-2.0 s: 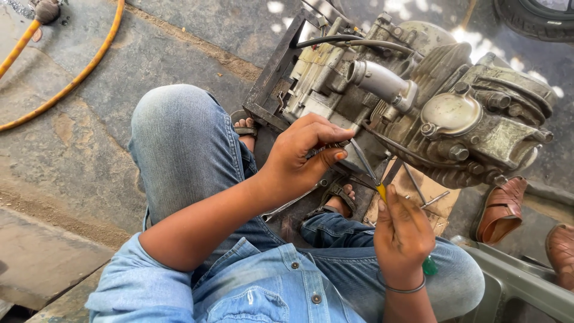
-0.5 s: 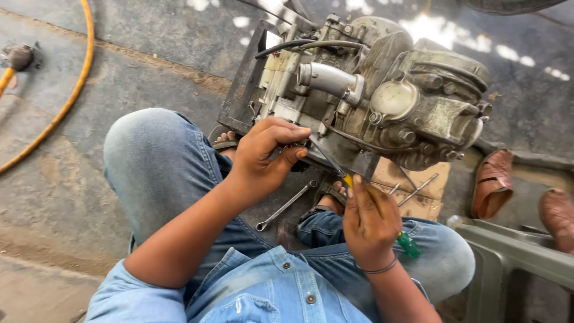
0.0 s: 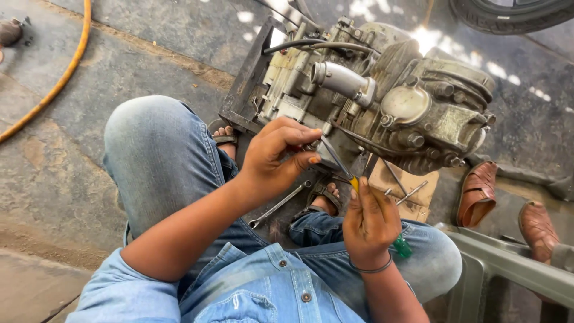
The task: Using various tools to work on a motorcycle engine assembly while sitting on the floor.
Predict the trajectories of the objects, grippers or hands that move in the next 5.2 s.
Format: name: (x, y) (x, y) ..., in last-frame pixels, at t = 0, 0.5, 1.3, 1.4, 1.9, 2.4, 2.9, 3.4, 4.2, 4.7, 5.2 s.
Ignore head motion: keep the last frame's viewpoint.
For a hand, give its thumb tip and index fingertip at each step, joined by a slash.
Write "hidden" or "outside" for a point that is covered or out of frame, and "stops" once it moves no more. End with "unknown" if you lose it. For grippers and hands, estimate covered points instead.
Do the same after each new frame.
screwdriver with yellow shaft and green handle: (361, 194) (380, 187) (354, 195) (355, 196) (354, 196) (373, 193) (357, 195) (347, 195) (363, 203) (361, 208) (360, 207)
spark plug: (309, 145) (304, 129) (299, 131) (303, 134) (305, 142) (310, 166) (309, 139) (299, 138) (290, 139) (291, 137) (295, 143)
left hand: (318, 159)/(316, 137) (302, 142)/(294, 104) (304, 144)/(299, 108) (308, 145)/(308, 120) (314, 152)/(316, 131) (328, 178)/(334, 158) (312, 149)/(316, 127) (302, 139)/(311, 120) (308, 149)/(295, 109) (306, 143)/(298, 113) (303, 143)/(305, 121)
right hand: (354, 190)/(363, 177) (371, 189)/(386, 177) (353, 201)/(352, 174) (352, 201)/(353, 176) (352, 203)/(351, 177) (369, 198)/(374, 173) (355, 200)/(357, 174) (345, 201)/(345, 173) (353, 202)/(360, 182) (350, 204)/(357, 185) (347, 203)/(351, 182)

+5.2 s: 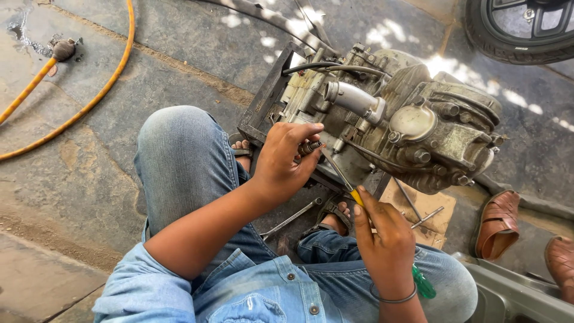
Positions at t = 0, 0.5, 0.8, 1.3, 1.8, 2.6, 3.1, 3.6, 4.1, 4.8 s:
screwdriver with yellow shaft and green handle: (370, 212) (368, 213) (368, 213) (382, 207) (391, 211) (422, 233) (407, 237) (393, 216) (389, 215) (388, 215)
spark plug: (309, 147) (307, 151) (313, 151) (311, 145) (318, 143) (327, 161) (323, 150) (321, 148) (315, 152) (321, 150)
left hand: (317, 149)/(318, 127) (313, 151)/(320, 130) (315, 152)/(322, 135) (325, 154)/(320, 133) (317, 152)/(325, 135) (324, 159)/(342, 151) (331, 148)/(344, 141) (321, 134)/(333, 130) (315, 132)/(325, 123) (324, 143)/(329, 128)
right hand: (357, 207)/(361, 187) (356, 209)/(359, 190) (359, 211)/(360, 192) (375, 208)/(380, 184) (378, 215)/(374, 187) (401, 230)/(398, 201) (391, 227)/(390, 198) (385, 214)/(382, 193) (381, 213)/(376, 194) (381, 213)/(377, 195)

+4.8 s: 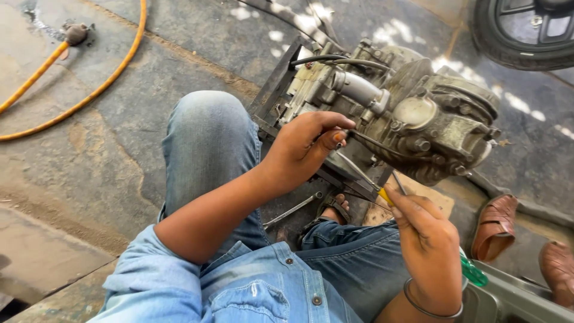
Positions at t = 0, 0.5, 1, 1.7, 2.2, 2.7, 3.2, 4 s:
screwdriver with yellow shaft and green handle: (399, 210) (399, 207) (369, 202) (385, 207) (373, 211) (390, 219) (387, 220) (372, 220)
spark plug: (338, 143) (335, 147) (313, 134) (322, 145) (323, 148) (324, 166) (321, 162) (324, 155)
left hand: (342, 136)/(347, 122) (345, 146)/(349, 127) (333, 136)/(322, 112) (322, 118)/(331, 108) (327, 117)/(335, 111) (336, 137)/(345, 132) (332, 138)/(340, 133) (323, 143)/(332, 125)
right hand: (392, 208)/(390, 191) (393, 206)/(391, 188) (366, 209)/(366, 185) (379, 208)/(391, 186) (367, 216)/(369, 191) (377, 217)/(382, 205) (373, 218)/(378, 208) (364, 219)/(370, 206)

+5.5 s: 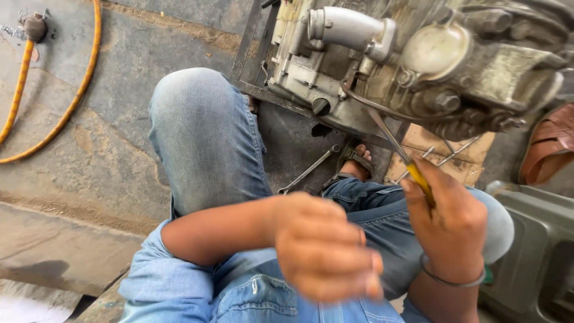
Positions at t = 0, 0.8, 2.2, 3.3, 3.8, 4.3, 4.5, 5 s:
spark plug: hidden (334, 105) (422, 149) (396, 97) (406, 103) (404, 102) (407, 98) (410, 101)
left hand: (377, 269)/(370, 276) (342, 110)/(343, 98) (371, 117)/(369, 104) (382, 102)/(405, 100) (381, 89)/(410, 102) (373, 82)/(412, 98) (368, 77)/(410, 97) (364, 76)/(412, 99)
right hand: (409, 177)/(422, 158) (496, 209)/(498, 207) (412, 156)/(430, 153) (413, 94)/(412, 113) (405, 106)/(421, 108) (402, 107)/(418, 108) (400, 101)/(410, 117) (401, 105)/(412, 117)

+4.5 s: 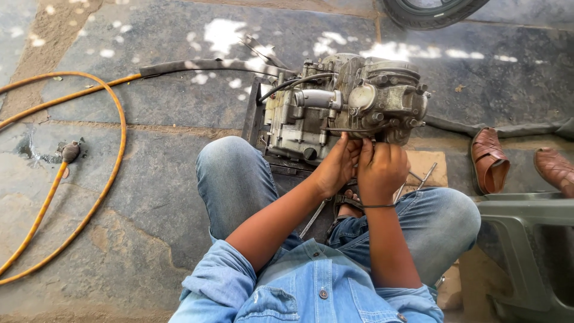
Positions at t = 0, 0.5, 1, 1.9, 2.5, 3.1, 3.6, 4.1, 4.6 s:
right hand: (365, 141)/(374, 149) (366, 142)/(375, 148) (362, 140)/(374, 137) (365, 142)/(372, 141) (363, 142)/(371, 142) (372, 138)/(381, 138) (366, 140)/(376, 136) (368, 143)/(374, 137) (368, 142)/(368, 137)

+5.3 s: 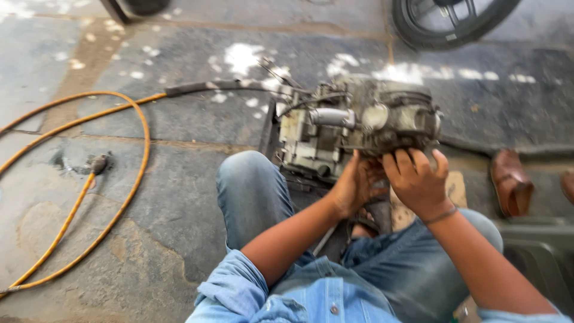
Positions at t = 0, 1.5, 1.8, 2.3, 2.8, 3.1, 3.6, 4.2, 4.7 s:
left hand: (354, 149)/(388, 158) (360, 149)/(387, 152) (354, 151)/(380, 153) (340, 156)/(359, 162) (332, 150)/(347, 156) (334, 151)/(349, 157) (333, 153)/(349, 160) (339, 157)/(353, 165) (346, 159)/(356, 167)
right hand: (393, 162)/(389, 154) (388, 158)/(386, 150) (388, 154)/(390, 156) (385, 159)/(388, 164) (378, 155)/(390, 159) (383, 159)/(389, 157) (382, 161)/(386, 157) (377, 161)/(385, 158) (384, 156)/(389, 157)

